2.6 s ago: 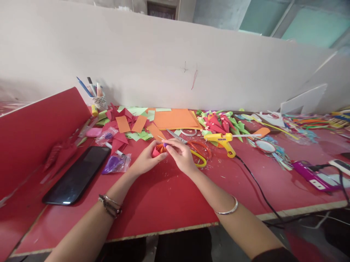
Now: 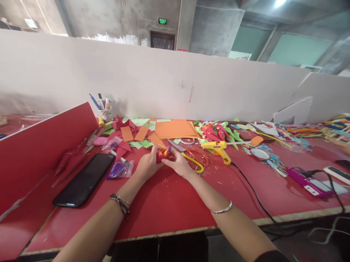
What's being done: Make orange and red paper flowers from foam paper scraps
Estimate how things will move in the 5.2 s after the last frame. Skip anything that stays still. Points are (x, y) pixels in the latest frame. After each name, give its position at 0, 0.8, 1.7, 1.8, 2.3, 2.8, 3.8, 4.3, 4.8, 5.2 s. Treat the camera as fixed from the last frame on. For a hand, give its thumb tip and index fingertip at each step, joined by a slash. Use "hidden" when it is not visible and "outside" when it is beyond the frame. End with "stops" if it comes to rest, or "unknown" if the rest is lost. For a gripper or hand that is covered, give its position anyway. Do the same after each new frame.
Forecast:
left hand: (163, 160)/(160, 149) (161, 162)/(154, 164) (157, 155)/(153, 163) (157, 154)/(153, 164) (156, 153)/(158, 157) (163, 158)/(164, 148) (161, 154)/(157, 159) (161, 156)/(159, 154) (161, 157)/(161, 151) (154, 151)/(155, 144)
right hand: (163, 160)/(163, 150) (161, 160)/(161, 153) (166, 152)/(165, 145) (167, 152)/(166, 146) (166, 157)/(167, 149) (165, 159)/(166, 149) (173, 155)/(167, 146) (171, 158)/(166, 148) (168, 160)/(165, 149) (166, 161)/(165, 152)

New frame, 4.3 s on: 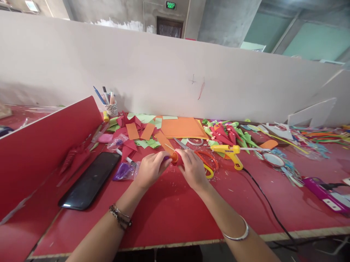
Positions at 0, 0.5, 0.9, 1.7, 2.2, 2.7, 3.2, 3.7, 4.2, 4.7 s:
red and orange paper flower: (175, 158) (178, 157) (177, 158) (175, 170) stops
clear bag of purple pom-poms: (126, 171) (126, 171) (126, 171) (153, 161) (163, 171) (160, 174) (163, 174) (162, 177) (150, 167) (143, 160)
small purple pom-pom: hidden hidden hidden hidden hidden hidden hidden hidden (184, 153) (174, 157)
left hand: (171, 160)/(168, 157) (170, 161)/(171, 154) (163, 155)/(164, 146) (162, 172)/(157, 159) (173, 183)/(169, 159) (163, 158)/(164, 164) (163, 162)/(170, 159) (162, 157)/(167, 162) (152, 151)/(154, 163) (147, 153)/(144, 146)
right hand: (181, 161)/(175, 150) (177, 163)/(174, 152) (175, 164)/(174, 154) (177, 161)/(173, 153) (169, 169)/(161, 168) (163, 175)/(156, 164) (162, 178)/(158, 173) (160, 182)/(157, 179) (184, 153)/(181, 152) (177, 159)/(175, 155)

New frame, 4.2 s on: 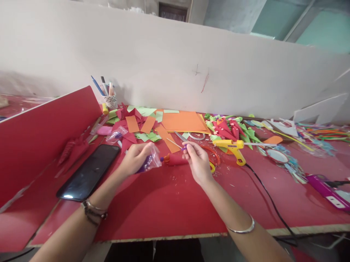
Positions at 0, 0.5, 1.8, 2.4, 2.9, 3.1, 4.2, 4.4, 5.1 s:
red and orange paper flower: (174, 160) (174, 160) (174, 160) (174, 160) (174, 160) (174, 160) (174, 160) (174, 160) (173, 153)
clear bag of purple pom-poms: (150, 160) (142, 154) (136, 159) stops
small purple pom-pom: (185, 147) (174, 151) hidden hidden (169, 158) (162, 156) hidden hidden hidden
left hand: (152, 144)/(154, 157) (146, 146)/(144, 139) (170, 162)/(170, 161) (169, 160)/(169, 166) (169, 158)/(167, 164) (164, 152)/(161, 159) (153, 147)/(155, 143) (153, 149)/(155, 144) (164, 154)/(163, 147)
right hand: (186, 147)/(182, 146) (177, 152)/(176, 149) (170, 165)/(162, 161) (169, 164)/(165, 161) (171, 160)/(169, 160) (184, 149)/(180, 148) (184, 147)/(179, 146) (181, 152)/(178, 147) (174, 157)/(171, 153)

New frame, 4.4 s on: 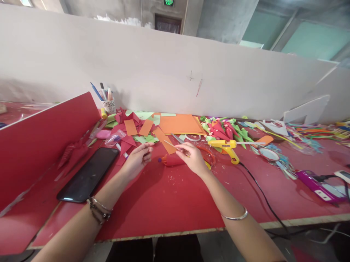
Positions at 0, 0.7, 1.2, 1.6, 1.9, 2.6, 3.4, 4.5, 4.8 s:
red and orange paper flower: (172, 160) (169, 152) (157, 155) (160, 158) (163, 159) (162, 159) (161, 160) (162, 169) (162, 168)
small purple pom-pom: hidden hidden (176, 149) (170, 157) (169, 158) (168, 158) (168, 159) (166, 168) (165, 168)
left hand: (151, 150)/(153, 145) (161, 155)/(161, 148) (163, 160)/(163, 152) (164, 165)/(166, 160) (166, 166)/(167, 161) (166, 166)/(169, 160) (167, 166)/(169, 161) (168, 178)/(172, 171) (167, 177)/(171, 168)
right hand: (177, 152)/(174, 148) (171, 157)/(169, 154) (177, 150)/(173, 145) (173, 158)/(170, 157) (173, 158)/(168, 157) (173, 158)/(167, 157) (172, 160)/(169, 158) (172, 164)/(161, 157) (171, 165)/(163, 162)

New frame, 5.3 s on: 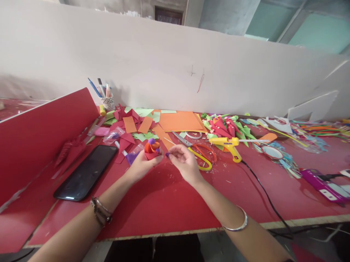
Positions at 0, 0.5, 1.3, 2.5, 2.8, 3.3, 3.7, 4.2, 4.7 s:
red and orange paper flower: (152, 150) (154, 152) (154, 152) (162, 154) (162, 154) (162, 153) (163, 149) (160, 147) (161, 147)
small purple pom-pom: (167, 154) (162, 152) (160, 152) (166, 157) (166, 157) (167, 156) (168, 149) (169, 151) (167, 152)
left hand: (164, 156)/(161, 154) (167, 155)/(165, 154) (165, 155)/(163, 155) (167, 160)/(168, 154) (167, 159)/(168, 151) (165, 160)/(167, 151) (168, 158)/(168, 157) (166, 153)/(165, 165) (167, 154)/(167, 161)
right hand: (170, 155)/(169, 151) (168, 158)/(165, 155) (182, 145)/(177, 143) (170, 159)/(166, 155) (171, 158)/(164, 155) (170, 159)/(166, 156) (181, 148)/(178, 147) (171, 155)/(168, 149) (171, 156)/(169, 156)

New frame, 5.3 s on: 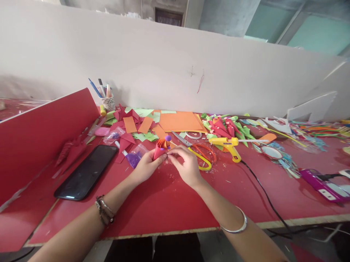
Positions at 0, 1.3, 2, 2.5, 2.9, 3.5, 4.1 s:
red and orange paper flower: (161, 148) (164, 150) (164, 151) (165, 154) (165, 154) (162, 148) (161, 147)
left hand: (167, 155)/(166, 161) (159, 156)/(159, 154) (156, 158)/(157, 153) (157, 158)/(158, 155) (157, 159)/(159, 155) (159, 156)/(159, 156) (166, 155)/(166, 164)
right hand: (171, 155)/(168, 155) (190, 141)/(187, 137) (185, 145)/(184, 138) (177, 152)/(173, 151) (177, 152)/(171, 148) (180, 149)/(177, 142) (169, 158)/(164, 154)

